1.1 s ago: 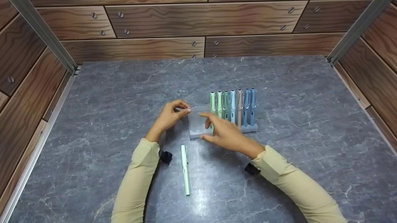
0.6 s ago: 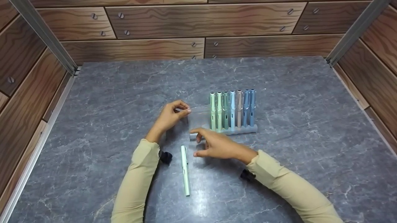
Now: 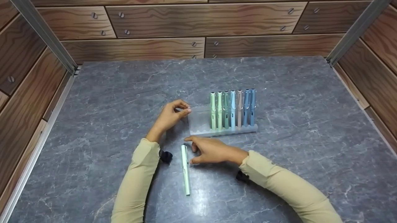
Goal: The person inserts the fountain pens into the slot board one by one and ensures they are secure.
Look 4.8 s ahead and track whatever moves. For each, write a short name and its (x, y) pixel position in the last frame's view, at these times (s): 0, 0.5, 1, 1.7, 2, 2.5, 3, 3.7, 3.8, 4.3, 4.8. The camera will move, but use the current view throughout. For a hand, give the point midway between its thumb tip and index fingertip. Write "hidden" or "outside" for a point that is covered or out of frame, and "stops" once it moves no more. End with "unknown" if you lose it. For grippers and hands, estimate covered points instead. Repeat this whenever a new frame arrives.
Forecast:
mint green fountain pen: (185, 170) (186, 170) (187, 169) (197, 157) (201, 150) (208, 132) (210, 119) (209, 114) stops
right hand: (193, 153) (192, 155) (193, 154) (201, 143) (207, 137) (215, 121) (219, 112) (216, 108) (215, 108) (214, 108) (212, 107)

